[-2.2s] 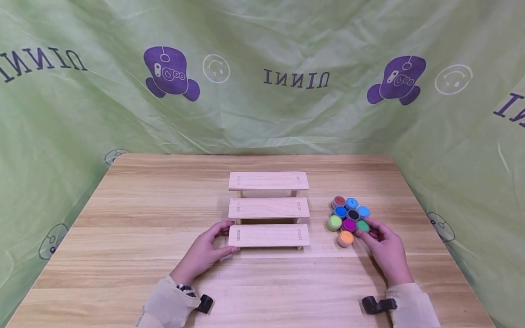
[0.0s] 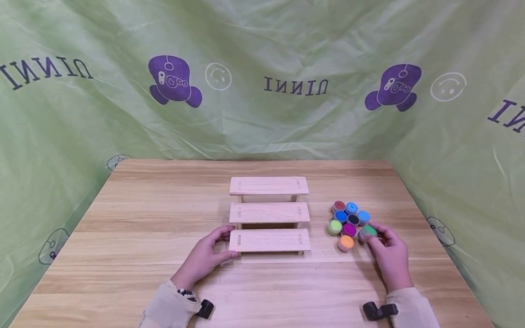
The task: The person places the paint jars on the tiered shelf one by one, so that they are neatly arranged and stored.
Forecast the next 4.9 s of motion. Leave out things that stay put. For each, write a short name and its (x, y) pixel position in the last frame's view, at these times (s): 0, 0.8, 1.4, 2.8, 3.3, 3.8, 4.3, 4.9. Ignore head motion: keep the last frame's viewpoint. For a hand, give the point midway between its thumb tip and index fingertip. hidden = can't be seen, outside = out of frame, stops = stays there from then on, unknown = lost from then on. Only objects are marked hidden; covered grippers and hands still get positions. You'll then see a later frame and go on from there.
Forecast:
paint jar with dark green lid: (367, 233) (367, 231) (360, 230) (342, 224) (333, 222) (327, 218) (320, 215) (310, 211)
right hand: (371, 230) (368, 229) (362, 227) (342, 221) (333, 217) (327, 214) (320, 213) (311, 207)

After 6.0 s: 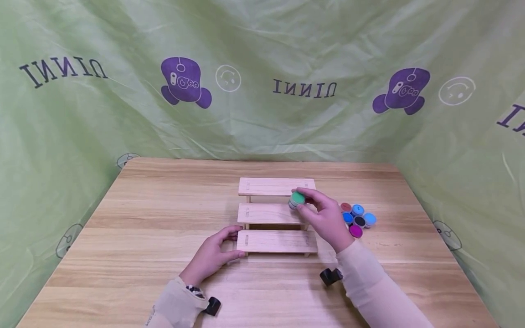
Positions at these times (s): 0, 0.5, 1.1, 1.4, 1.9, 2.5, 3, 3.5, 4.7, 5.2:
paint jar with dark green lid: (297, 200) (290, 196) (277, 193) (272, 191) (262, 187) (254, 186) (251, 183) stops
right hand: (296, 198) (289, 195) (276, 192) (271, 191) (260, 187) (252, 184) (249, 181) (247, 179) (257, 176) (274, 175)

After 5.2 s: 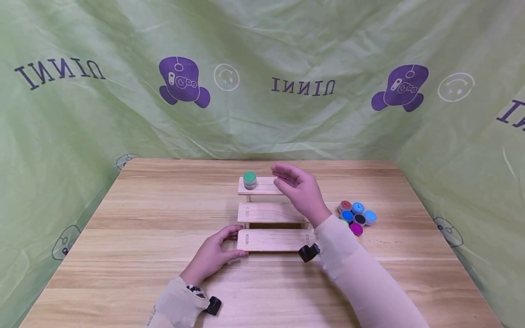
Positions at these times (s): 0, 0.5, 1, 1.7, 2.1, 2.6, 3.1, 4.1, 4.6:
right hand: (274, 174) (289, 180) (303, 185) (322, 192) (333, 193) (348, 196) (361, 197) (372, 202) (374, 205)

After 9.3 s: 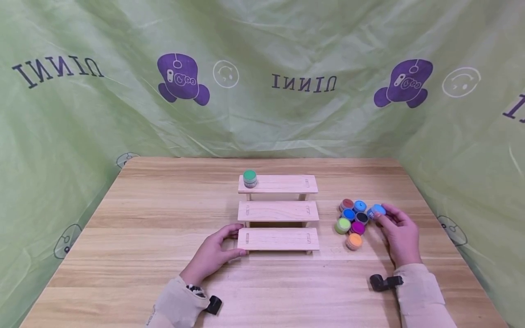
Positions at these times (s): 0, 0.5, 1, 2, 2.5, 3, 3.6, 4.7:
paint jar with light blue lid: (377, 212) (375, 209) (370, 207) (345, 196) (334, 191) (325, 186) (310, 184) (294, 183)
right hand: (379, 209) (378, 206) (372, 204) (347, 194) (336, 188) (326, 184) (311, 181) (295, 182)

